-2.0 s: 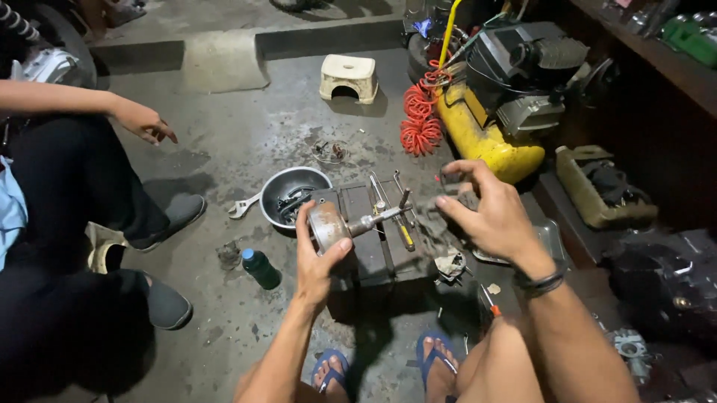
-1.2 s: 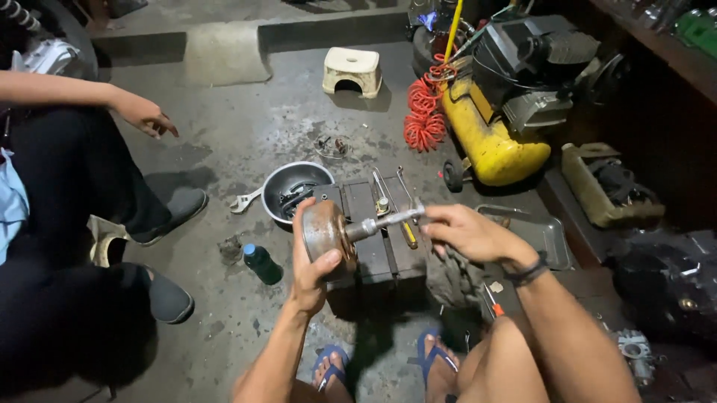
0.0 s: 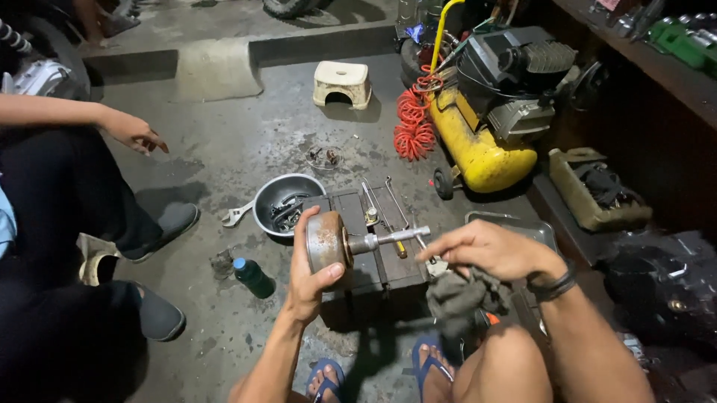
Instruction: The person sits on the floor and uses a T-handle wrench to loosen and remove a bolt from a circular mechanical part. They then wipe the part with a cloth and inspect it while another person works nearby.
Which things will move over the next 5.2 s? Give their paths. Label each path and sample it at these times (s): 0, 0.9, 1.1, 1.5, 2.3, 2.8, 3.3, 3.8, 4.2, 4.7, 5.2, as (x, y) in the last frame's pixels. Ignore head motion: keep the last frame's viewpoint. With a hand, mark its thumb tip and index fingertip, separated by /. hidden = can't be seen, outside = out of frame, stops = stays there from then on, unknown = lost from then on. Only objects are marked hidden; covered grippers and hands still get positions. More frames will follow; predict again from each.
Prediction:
rusty round flywheel: (327, 242) (337, 247) (344, 248) (370, 278) (362, 258) (363, 262) (384, 307) (376, 280) (372, 280) (375, 286) (368, 270)
dark grey rag: (465, 298) (455, 232) (388, 254) hidden hidden hidden hidden hidden hidden hidden (395, 270)
left hand: (342, 270)/(315, 204) (355, 270)/(325, 211) (363, 275)/(330, 213) (390, 316)/(362, 242) (383, 276)/(348, 225) (391, 283)/(348, 229) (391, 348)/(402, 341) (389, 303)/(370, 251) (393, 324)/(363, 246) (400, 325)/(372, 254) (361, 249)/(360, 240)
right hand: (444, 251)/(412, 249) (465, 227)/(473, 210) (403, 244)/(391, 231) (394, 282)/(384, 259) (383, 250)/(388, 256) (386, 252)/(387, 251) (406, 308)/(409, 308) (411, 268)/(406, 256) (404, 261)/(404, 255) (413, 274)/(404, 257) (405, 263)/(394, 247)

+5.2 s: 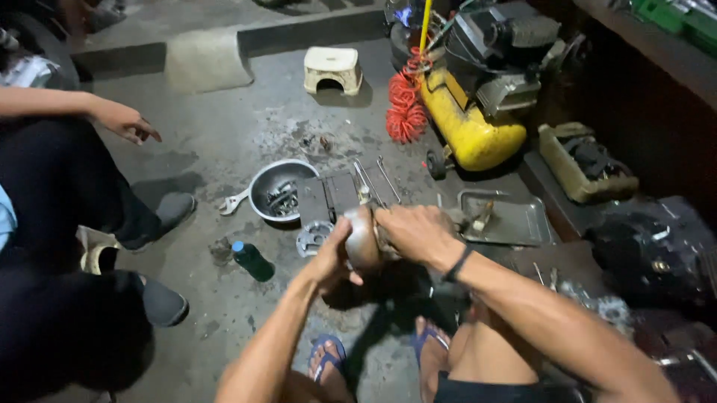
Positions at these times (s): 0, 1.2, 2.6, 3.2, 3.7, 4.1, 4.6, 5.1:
rusty round flywheel: (361, 241) (370, 229) (265, 237) (328, 315) (334, 341) (338, 334) (343, 339) (324, 323)
T-handle puller tool: hidden hidden (414, 229) (432, 280) (421, 290) (414, 296) (406, 304) (406, 304)
dark grey rag: (387, 240) hidden (420, 211) (431, 264) hidden hidden hidden hidden
left hand: (352, 219)/(352, 213) (387, 275)/(369, 222) (233, 232)/(266, 219) (293, 321)/(325, 297) (305, 343)/(329, 326) (310, 338)/(332, 324) (316, 340)/(310, 333) (294, 336)/(322, 312)
right hand: (396, 232)/(385, 217) (383, 223)/(382, 212) (407, 183)/(409, 186) (404, 251)/(398, 235) (404, 295)/(411, 297) (390, 306)/(402, 296) (391, 314)/(382, 307) (365, 267)/(364, 272)

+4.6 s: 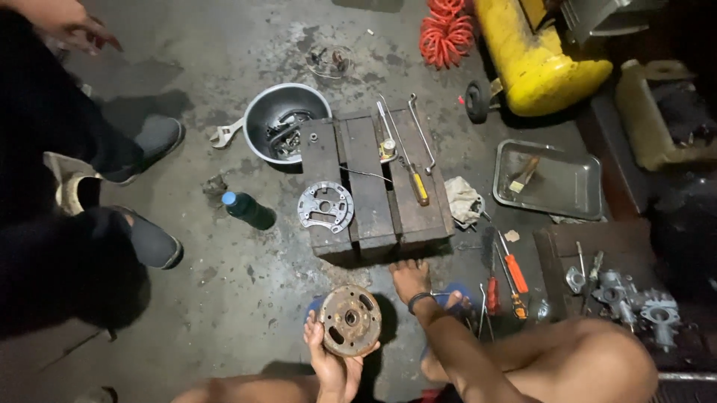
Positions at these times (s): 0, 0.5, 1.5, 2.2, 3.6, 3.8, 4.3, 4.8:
rusty round flywheel: (350, 320) (329, 306) (316, 314) (339, 303) (234, 177) (225, 183) (251, 188) (352, 219)
small metal washer: hidden hidden hidden hidden hidden (339, 135) (326, 144) (326, 144)
left hand: (319, 323)/(313, 307) (294, 321)/(327, 291) (283, 330)/(310, 300) (304, 313)/(332, 288) (173, 194)/(219, 155) (168, 203)/(214, 165) (190, 202)/(235, 172) (298, 225)/(333, 204)
right hand: (402, 277)/(392, 268) (381, 246)/(379, 250) (399, 282)/(396, 274) (398, 305)/(394, 311) (356, 104)/(362, 92) (337, 133)/(338, 129) (348, 136)/(344, 130) (448, 260)/(445, 263)

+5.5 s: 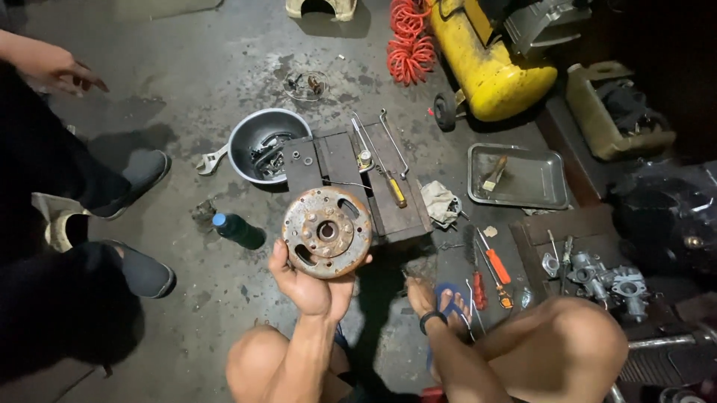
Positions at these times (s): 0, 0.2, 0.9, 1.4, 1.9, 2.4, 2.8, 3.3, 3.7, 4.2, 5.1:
rusty round flywheel: (327, 232) (313, 229) (204, 240) (219, 228) (218, 229) (225, 225) (235, 221) (317, 219) (348, 226) (352, 229) (363, 223)
T-handle puller tool: (408, 278) (423, 269) hidden hidden hidden hidden hidden (432, 257) stops
left hand: (279, 241)/(308, 212) (264, 246)/(296, 212) (153, 270)/(195, 221) (170, 255)/(210, 218) (171, 256)/(211, 216) (180, 249)/(220, 212) (184, 239)/(225, 209) (261, 221)/(303, 190) (291, 221)/(334, 179) (313, 233)/(339, 183) (384, 261)/(346, 191)
right hand: (412, 279)/(413, 284) (427, 276)/(425, 279) (370, 161)/(368, 152) (297, 151)/(297, 146) (311, 163)/(308, 155) (310, 159)/(310, 156) (304, 153)/(296, 141) (343, 200)/(339, 171) (380, 198)/(364, 172) (385, 194)/(367, 175) (379, 215)/(356, 176)

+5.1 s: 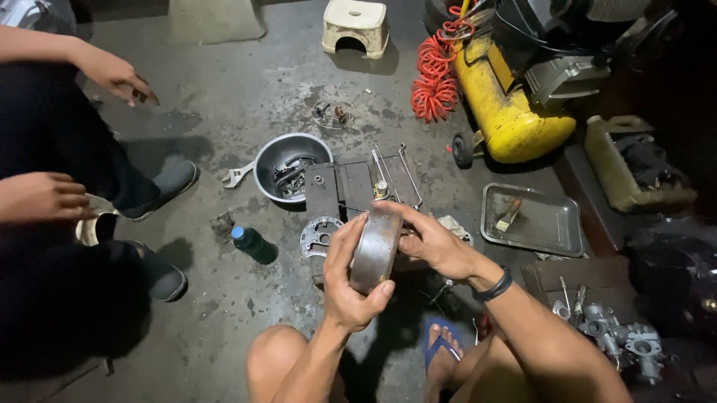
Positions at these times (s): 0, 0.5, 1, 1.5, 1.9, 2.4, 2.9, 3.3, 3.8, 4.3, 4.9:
rusty round flywheel: (376, 250) (381, 255) (376, 254) (390, 268) (391, 277) (359, 271) (282, 256) (300, 266) (308, 269) (303, 277) (317, 290)
yellow-handled screwdriver: (400, 203) (400, 203) (400, 203) (400, 203) (400, 203) (400, 203) (400, 203) (402, 195) (400, 175) (398, 171) (403, 185)
left hand: (394, 288)/(363, 218) (340, 238)/(364, 223) (340, 229)/(375, 237) (377, 259)/(373, 247) (393, 273)/(378, 261) (326, 253)/(339, 260) (240, 257)/(262, 244) (268, 260)/(276, 254) (276, 261)/(286, 256) (272, 273)/(280, 269) (288, 278)/(292, 273)
right hand: (393, 243)/(374, 204) (410, 227)/(394, 224) (411, 267)/(397, 224) (408, 258)/(398, 236) (405, 260)/(395, 241) (431, 230)/(419, 220) (401, 225)/(417, 212) (406, 211)/(420, 197) (394, 199)/(400, 190) (393, 197)/(395, 190) (331, 157)/(332, 147)

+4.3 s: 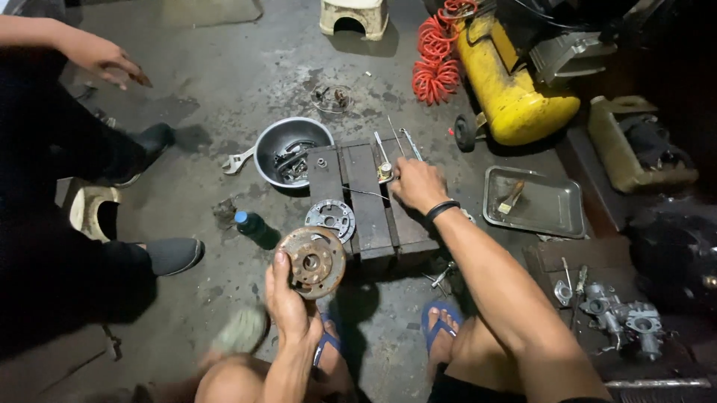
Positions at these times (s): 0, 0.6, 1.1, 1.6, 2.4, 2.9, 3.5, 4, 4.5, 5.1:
rusty round flywheel: (311, 262) (326, 274) (330, 271) (322, 269) (383, 261) (400, 270) (421, 272) (314, 244) (284, 265) (294, 261)
yellow-handled screwdriver: (403, 156) (408, 169) (413, 180) (418, 165) (437, 151) (523, 254) (497, 283) hidden hidden hidden
long silver ring wrench: (413, 148) (413, 148) (413, 148) (414, 152) (424, 143) (502, 220) (489, 270) hidden hidden hidden
small brass and white part: (385, 171) (385, 171) (385, 171) (385, 171) (385, 171) (385, 171) (385, 171) (385, 171) (384, 170) (408, 155)
left hand: (281, 257)/(288, 254) (298, 262)/(300, 258) (300, 261)/(291, 253) (292, 258)/(293, 253) (361, 245)/(362, 250) (383, 253)/(381, 255) (407, 255)/(401, 260) (284, 241)/(296, 226) (243, 266)/(262, 253) (255, 261)/(272, 248)
right hand: (398, 182)/(400, 175) (337, 140)/(338, 130) (422, 135)/(423, 135) (411, 177)/(430, 175) (443, 151)/(445, 156) (519, 246)/(514, 248) (495, 296)/(505, 290) (416, 180)/(412, 167) (383, 174)/(384, 163) (401, 155)/(414, 141)

